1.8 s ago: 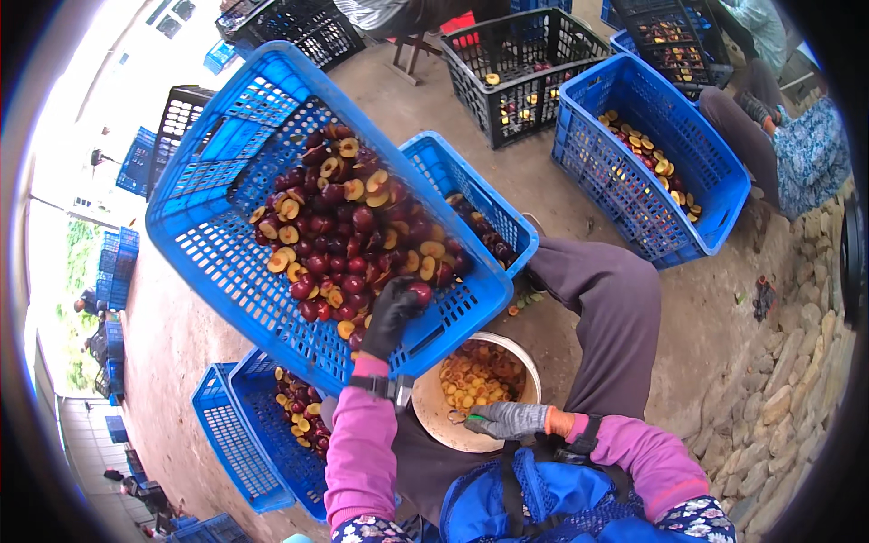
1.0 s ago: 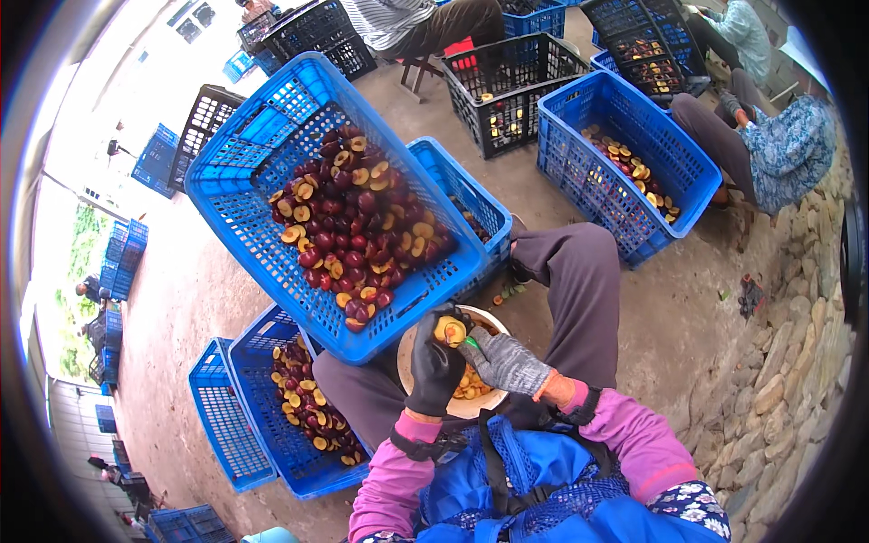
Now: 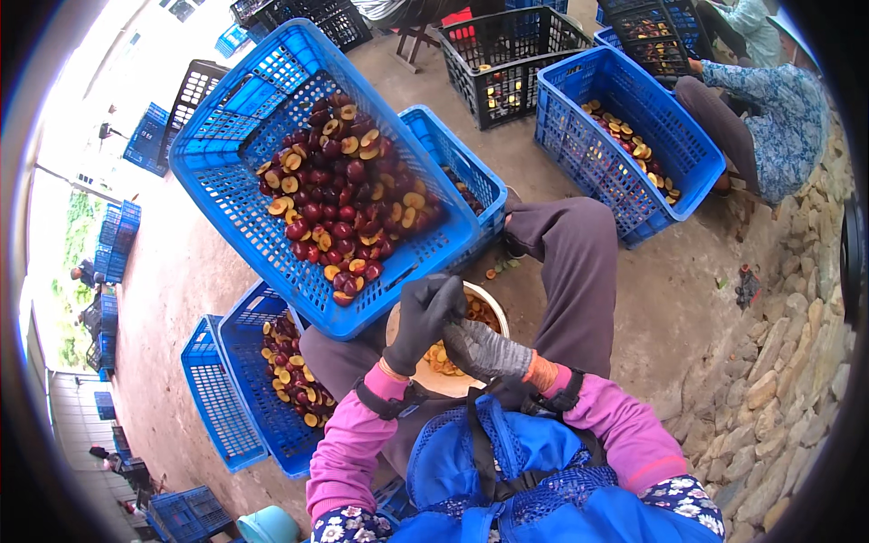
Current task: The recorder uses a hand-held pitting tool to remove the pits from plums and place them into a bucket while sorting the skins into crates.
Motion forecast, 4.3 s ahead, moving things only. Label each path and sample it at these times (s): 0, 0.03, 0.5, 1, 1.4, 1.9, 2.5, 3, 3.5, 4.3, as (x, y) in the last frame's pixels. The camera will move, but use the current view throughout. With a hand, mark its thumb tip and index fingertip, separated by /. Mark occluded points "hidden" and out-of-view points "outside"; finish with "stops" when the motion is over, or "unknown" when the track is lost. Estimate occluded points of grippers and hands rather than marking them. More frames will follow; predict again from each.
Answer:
green-handled pitting tool: (453, 315) (453, 315) (451, 314) (443, 351) (447, 354) (447, 350) (444, 280) (449, 318) (444, 318) (436, 317)
plum half: (439, 306) (439, 306) (440, 307) (375, 314) hidden hidden hidden hidden hidden hidden
plum half: hidden hidden hidden hidden hidden hidden (411, 294) (434, 310) (429, 300) (421, 282)
left hand: (446, 278)/(455, 307) (446, 279)/(454, 308) (429, 272)/(442, 295) (365, 308)/(370, 299) (388, 227)/(385, 210) (411, 227)/(413, 214) (422, 293)/(407, 276) (435, 308)/(412, 280) (469, 278)/(473, 304) (368, 256)/(407, 276)
right hand: (454, 343)/(442, 329) (456, 343)/(443, 329) (468, 350)/(446, 333) (460, 359)/(445, 354) (449, 362)/(455, 357) (449, 352)/(451, 346) (442, 313)/(438, 298) (453, 331)/(453, 322) (468, 343)/(455, 327) (467, 341)/(446, 336)

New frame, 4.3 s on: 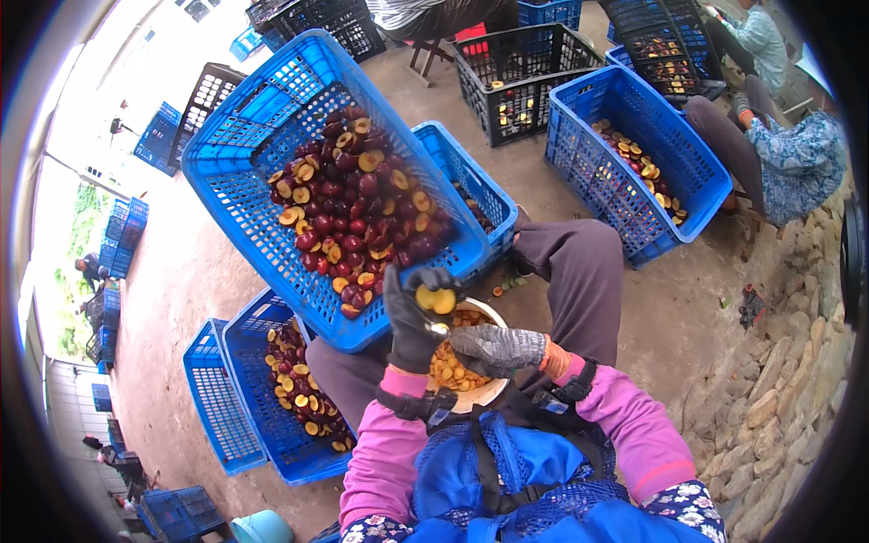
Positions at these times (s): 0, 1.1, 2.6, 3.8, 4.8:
green-handled pitting tool: (445, 333) (456, 360) (460, 331) hidden (449, 369)
left hand: (382, 270)/(421, 293) (436, 219)/(435, 206) (453, 317)/(409, 282) (491, 300)/(477, 324) (350, 214)/(335, 198)
right hand: (475, 358)/(454, 351) (456, 365)/(465, 361) (459, 347)/(463, 338) (482, 355)/(465, 344) (451, 373)/(455, 369)

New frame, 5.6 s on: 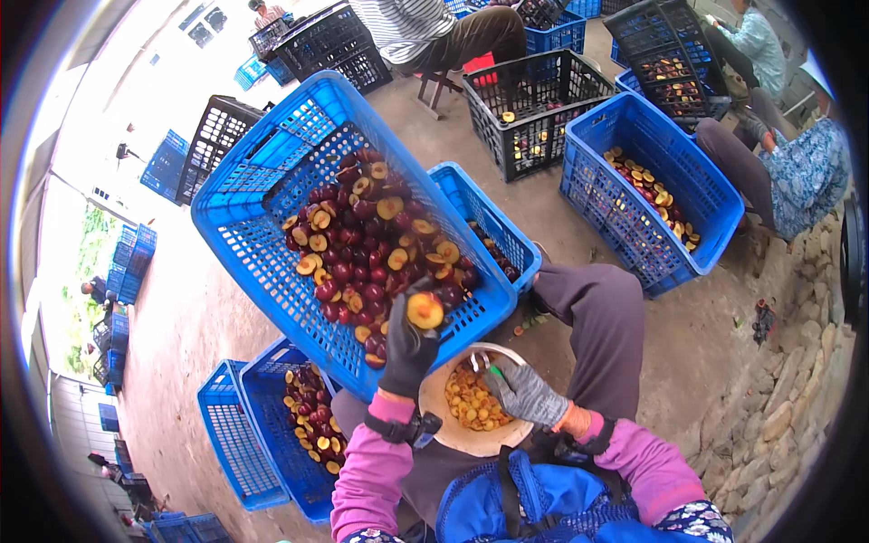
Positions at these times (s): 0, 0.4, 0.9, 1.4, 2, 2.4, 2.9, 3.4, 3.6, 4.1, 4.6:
green-handled pitting tool: (490, 368) (494, 383) (492, 386) (495, 376) (479, 419) (480, 418) (484, 409) (501, 370) (506, 379) (511, 380) (505, 373)
plum half: (425, 310) (478, 377) (486, 378) hidden hidden hidden hidden hidden hidden hidden hidden
plum half: hidden hidden hidden hidden hidden hidden (382, 274) (486, 365) (494, 375) (498, 371) (496, 363)
left hand: (430, 320)/(423, 292) (486, 383)/(476, 358) (470, 357)/(484, 353) (511, 350)/(518, 371) (337, 364)/(334, 365) (384, 266)/(370, 254) (396, 282)/(387, 261) (494, 369)/(488, 341) (497, 386)/(496, 352) (509, 367)/(498, 345) (490, 349)/(503, 339)
right hand: (497, 389)/(488, 371) (493, 396)/(497, 381) (489, 401)/(488, 391) (506, 414)/(490, 400) (482, 424)/(489, 418) (482, 425)/(494, 418) (488, 416)/(490, 411) (502, 385)/(502, 370) (507, 387)/(511, 374) (507, 393)/(506, 369) (503, 383)/(498, 372)

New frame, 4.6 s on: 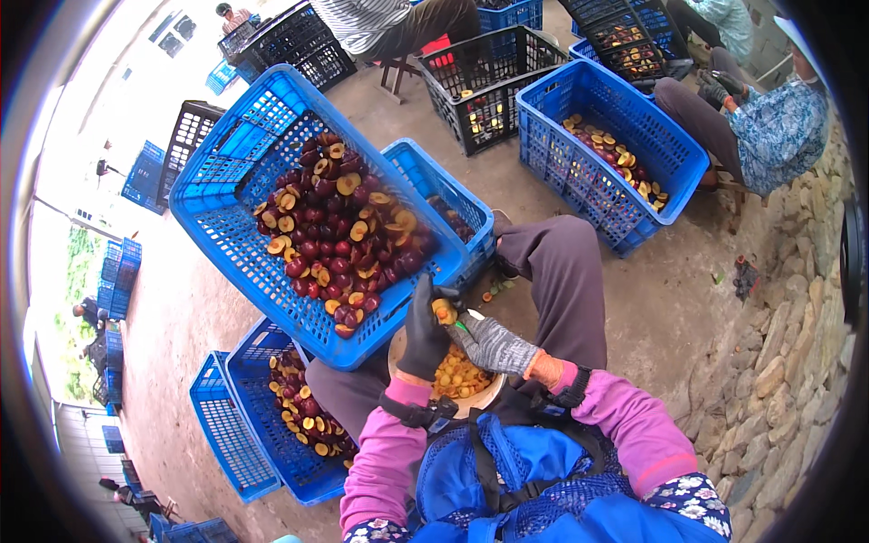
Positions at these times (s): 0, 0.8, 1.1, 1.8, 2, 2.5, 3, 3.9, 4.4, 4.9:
green-handled pitting tool: (459, 324) (451, 317) (448, 319) (451, 380) (450, 377) (453, 317) (453, 323) (452, 330) (451, 334) (431, 328)
plum half: hidden hidden hidden hidden hidden (379, 265) (431, 315) hidden hidden (424, 310)
left hand: (435, 296)/(450, 288) (421, 271)/(460, 298) (410, 267)/(453, 285) (353, 247)/(335, 233) (375, 240)/(357, 221) (353, 263)/(369, 246) (442, 321)/(426, 290) (468, 293)/(473, 313) (442, 294)/(451, 320) (391, 279)/(415, 294)
right hand: (457, 334)/(452, 325) (470, 348)/(451, 329) (468, 349)/(450, 330) (450, 383)/(461, 378) (451, 381)/(463, 376) (459, 331)/(457, 331) (456, 335)/(455, 317) (469, 361)/(459, 339) (462, 367)/(447, 349) (465, 356)/(441, 343)

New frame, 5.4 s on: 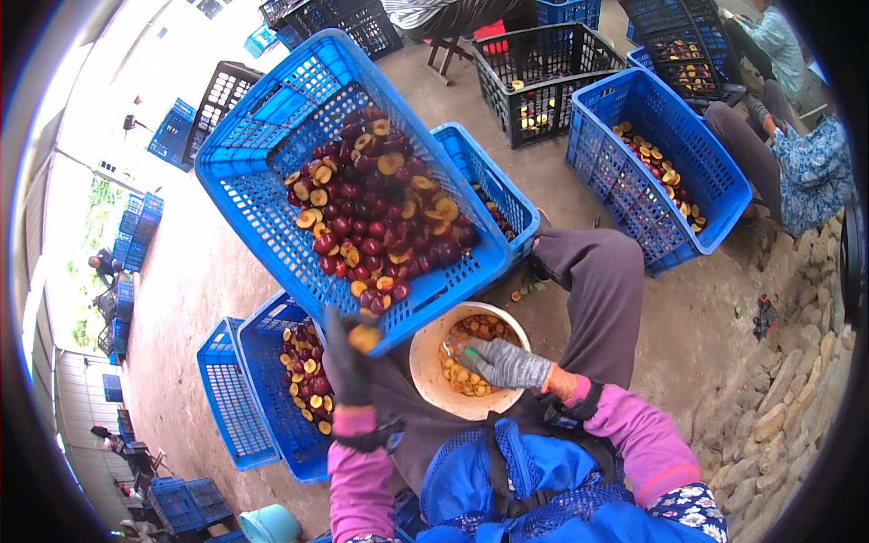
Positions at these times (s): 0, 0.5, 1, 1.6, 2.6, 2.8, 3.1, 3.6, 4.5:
green-handled pitting tool: (463, 352) (472, 364) (485, 317) (481, 330) (466, 346) (473, 380) (471, 388) (469, 386) (481, 344)
plum half: hidden hidden (411, 231) (463, 324) (465, 316) hidden hidden hidden hidden
left hand: (362, 325)/(341, 307) (426, 189)/(405, 196) (416, 229)/(416, 214) (469, 331)/(454, 299) (438, 289)/(462, 295) (350, 318)/(349, 309) (351, 240)/(335, 229) (358, 241)/(349, 224) (467, 336)/(458, 314)
right hand: (479, 366)/(462, 356) (470, 373)/(477, 370) (495, 336)/(489, 320) (480, 343)/(484, 328) (487, 378)/(474, 362) (478, 389)/(481, 379) (470, 393)/(479, 386) (466, 390)/(477, 387) (480, 359)/(475, 347)

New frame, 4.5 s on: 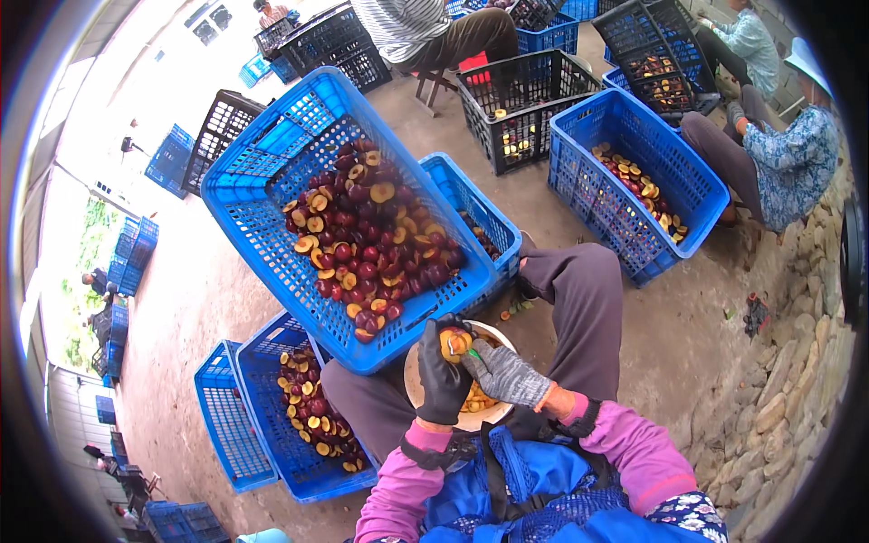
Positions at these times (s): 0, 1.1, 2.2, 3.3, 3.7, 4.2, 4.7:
green-handled pitting tool: (470, 353) (465, 343) (462, 353) (472, 377) (460, 341) (477, 347) (482, 357)
plum half: (455, 343) (464, 330) (472, 331) hidden hidden hidden hidden
plum half: hidden hidden hidden hidden (413, 324) (464, 349) (465, 349)
left hand: (456, 343)/(446, 322) (468, 304)/(482, 324) (475, 312)/(484, 320) (347, 284)/(345, 278) (422, 325)/(406, 300) (455, 361)/(455, 326) (475, 357)/(467, 326)
right hand: (470, 366)/(464, 357) (470, 371)/(462, 355) (473, 381)/(461, 365) (467, 388)/(466, 386) (470, 358)/(457, 340) (477, 356)/(478, 346) (491, 372)/(488, 358)

